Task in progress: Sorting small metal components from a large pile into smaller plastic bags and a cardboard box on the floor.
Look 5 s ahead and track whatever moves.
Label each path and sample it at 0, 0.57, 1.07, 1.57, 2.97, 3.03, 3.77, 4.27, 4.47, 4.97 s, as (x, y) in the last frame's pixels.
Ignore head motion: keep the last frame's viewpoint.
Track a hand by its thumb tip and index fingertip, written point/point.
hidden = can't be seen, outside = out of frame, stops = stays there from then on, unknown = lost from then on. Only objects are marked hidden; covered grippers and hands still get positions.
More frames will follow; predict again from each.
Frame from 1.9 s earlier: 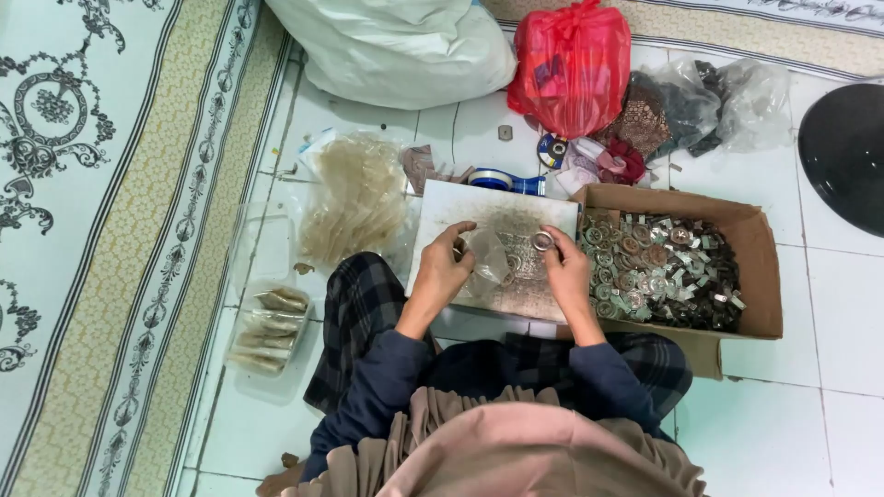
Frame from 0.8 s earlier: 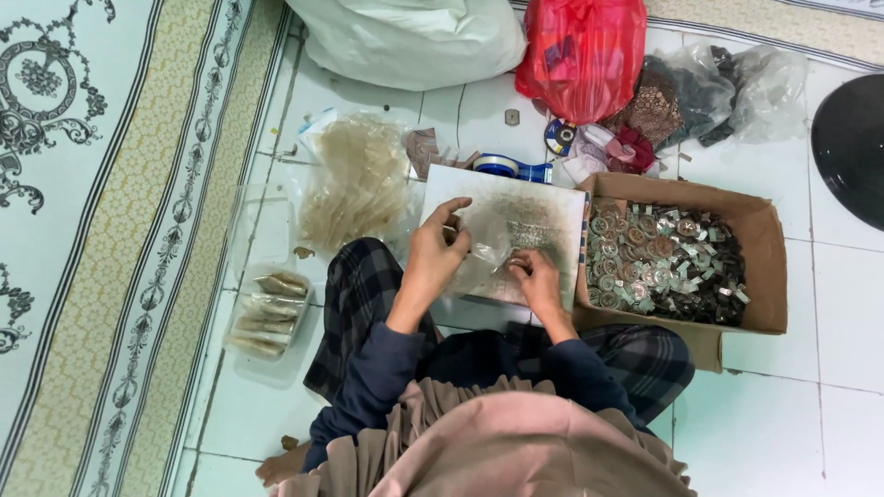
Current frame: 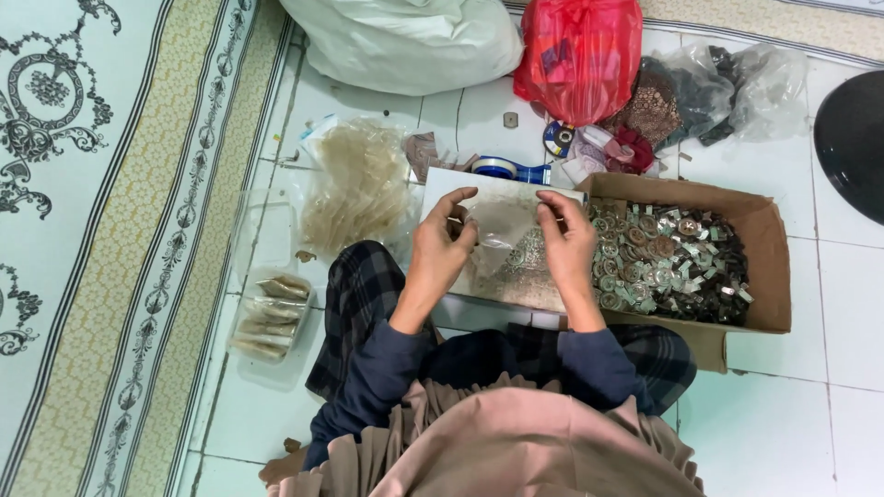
small clear plastic bag: (500, 231) (488, 239) (492, 231) (494, 235) (493, 224) (494, 224) (511, 217) (508, 231) (546, 199) (550, 217)
round metal ring: hidden (511, 254) (518, 255) (537, 220) hidden hidden hidden hidden hidden hidden
left hand: (471, 228)/(473, 193) (464, 228)/(468, 199) (464, 226)/(468, 193) (465, 229)/(468, 199) (467, 223)/(469, 193) (469, 222)/(470, 192) (465, 207)/(462, 183) (498, 275)/(479, 238) (501, 260)/(494, 252) (488, 257)/(488, 245)
right hand: (539, 209)/(538, 196) (517, 262)/(510, 250) (511, 262)/(517, 242) (533, 219)/(544, 203) (534, 221)/(546, 195) (524, 215)/(535, 187) (508, 229)/(513, 222) (496, 242)/(505, 227) (542, 218)/(551, 206) (562, 216)/(564, 211)

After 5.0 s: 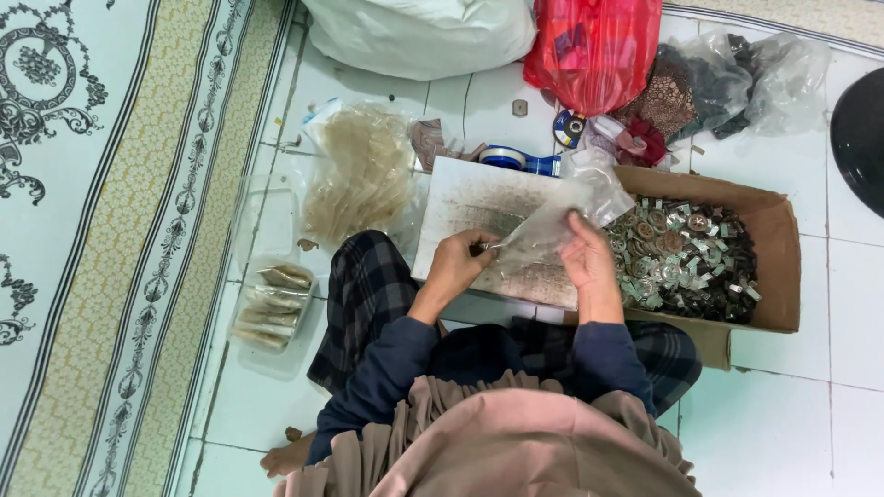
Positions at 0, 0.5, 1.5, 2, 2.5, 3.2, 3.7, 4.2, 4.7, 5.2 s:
small clear plastic bag: (559, 214) (573, 201) (516, 207) (484, 259) (480, 249) (485, 245) (484, 241) stops
left hand: (495, 255)/(494, 241) (495, 246)/(495, 232) (484, 209)/(501, 195) (462, 263)/(487, 247) (464, 269)/(460, 253) (481, 286)/(485, 266) (473, 274)/(475, 263) (462, 247)/(469, 234) (469, 266)/(471, 251) (461, 250)/(473, 244)
right hand: (571, 212)/(574, 207) (581, 210)/(585, 201) (520, 218)/(520, 211) (496, 296)/(487, 288) (495, 262)/(493, 262) (501, 258)/(505, 245) (493, 272)/(494, 265) (500, 248)/(503, 238) (495, 265)/(497, 253) (500, 253)/(499, 247)

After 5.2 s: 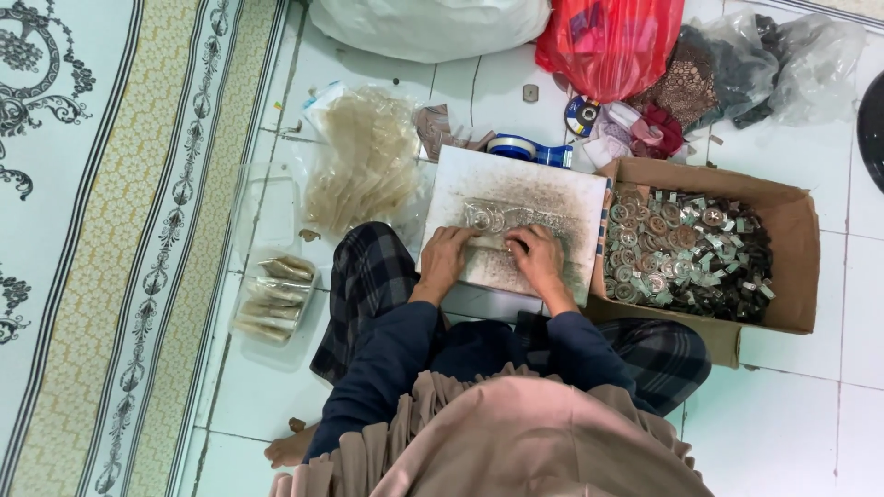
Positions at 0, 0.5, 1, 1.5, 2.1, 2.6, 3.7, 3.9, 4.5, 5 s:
small clear plastic bag: (488, 228) (495, 230) (499, 244) (503, 246) (505, 246) (505, 245) (506, 242) (505, 242) (508, 241) (493, 237)
left hand: (466, 240)/(479, 234) (480, 250)/(480, 242) (480, 255)/(496, 248) (488, 260)/(492, 246) (489, 258)/(494, 243) stops
right hand: (506, 243)/(506, 238) (512, 246)/(517, 243) (515, 251)/(523, 250) (565, 183)/(566, 174) (556, 166)/(558, 164) (559, 165)/(563, 162) (578, 163)/(587, 142) (574, 166)/(587, 146) (592, 144)/(612, 127) (514, 238)/(503, 203)

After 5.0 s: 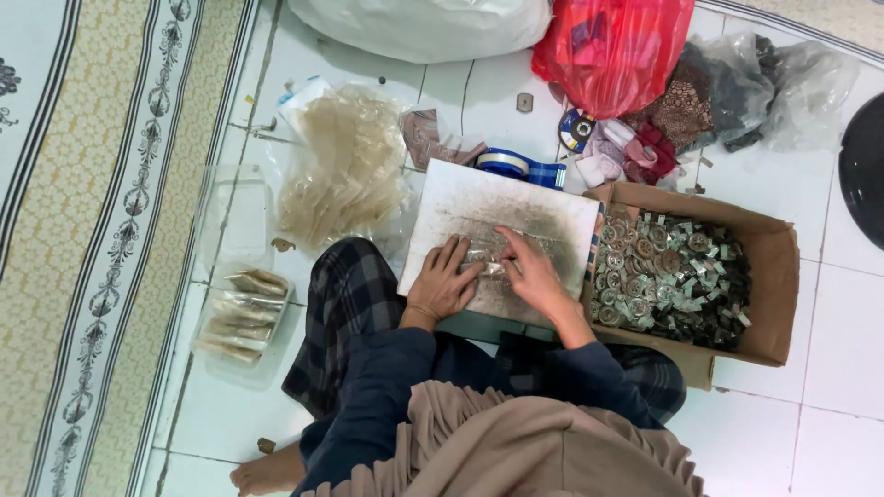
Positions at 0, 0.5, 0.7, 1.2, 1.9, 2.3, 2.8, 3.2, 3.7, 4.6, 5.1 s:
small clear plastic bag: (482, 264) (470, 270) (474, 273) (478, 279) (251, 295) (238, 281) (249, 278) stops
pinkish-brown cloth rag: (427, 137) (427, 137) (427, 137) (427, 137) (427, 137) (427, 137) (427, 137) (427, 137) (434, 148) (477, 281) (476, 277)
left hand: (476, 277)/(482, 262) (479, 283)/(472, 272) (476, 282)/(479, 266) (461, 270)/(474, 259) (244, 278)/(254, 268) (235, 288)/(248, 277) (307, 249)/(322, 234) (438, 199)/(449, 183) (449, 140)/(443, 170) (456, 269)/(468, 252) (498, 294)/(491, 264)
right hand: (504, 266)/(495, 229) (490, 267)/(462, 245) (497, 265)/(488, 217) (487, 285)/(496, 267) (288, 293)/(279, 284) (269, 307)/(258, 300) (361, 266)/(352, 256) (468, 242)/(467, 224) (466, 236)/(464, 218) (501, 242)/(499, 226) (527, 274)/(521, 245)

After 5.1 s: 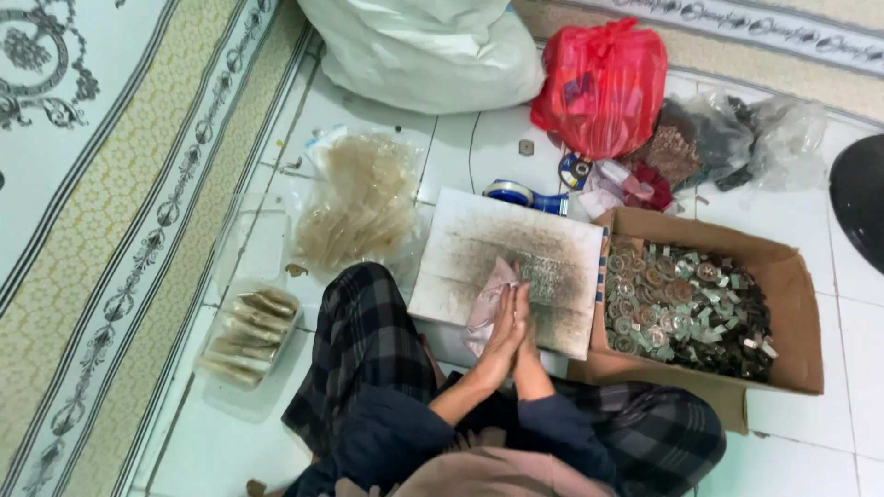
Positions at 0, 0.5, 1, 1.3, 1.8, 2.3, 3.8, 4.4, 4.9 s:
pinkish-brown cloth rag: (490, 304) (497, 273) (461, 268) (461, 268) (461, 268) (466, 284) (489, 269) (490, 171) (478, 188)
left hand: (514, 313)/(505, 287) (530, 309)/(512, 271) (489, 274)/(469, 249) (499, 291)/(483, 261) (484, 287)/(482, 260) (476, 288)/(465, 259) (468, 272)/(470, 265) (429, 264)/(447, 258) (430, 267)/(454, 251)
right hand: (538, 300)/(530, 274) (548, 297)/(541, 280) (583, 345)/(575, 334) (577, 334)/(570, 329) (509, 254)/(503, 257) (472, 274)/(478, 254) (479, 245)/(477, 240) (498, 156)/(497, 146) (477, 202)/(476, 193)

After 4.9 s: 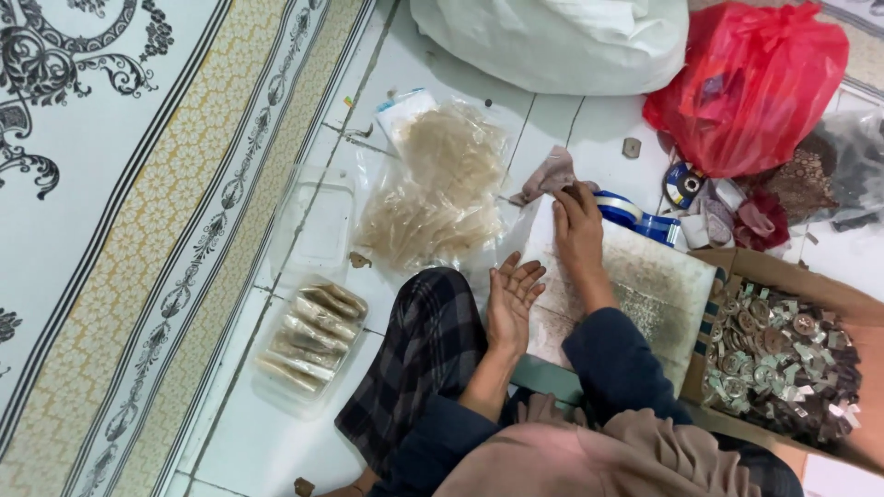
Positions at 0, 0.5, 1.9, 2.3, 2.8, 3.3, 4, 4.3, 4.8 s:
round metal ring: hidden hidden hidden hidden hidden (737, 355) (696, 350) (701, 355) (648, 290)
small bunch of metal rings: hidden hidden hidden hidden hidden (718, 327) (691, 353) (682, 353) (603, 271)
left hand: (491, 268)/(517, 251) (515, 280)/(516, 261) (714, 325)/(730, 311) (748, 330)/(781, 329) (754, 325)/(763, 318) (715, 342)/(709, 336) (697, 359)/(690, 353) (694, 356)/(686, 349) (608, 271)/(605, 267)
right hand: (556, 202)/(556, 190) (572, 283)/(567, 269) (713, 344)/(728, 334) (704, 351)/(724, 338) (732, 349)/(734, 346) (732, 353)/(741, 343) (688, 349)/(700, 340) (697, 348)/(703, 344) (653, 289)/(663, 273)

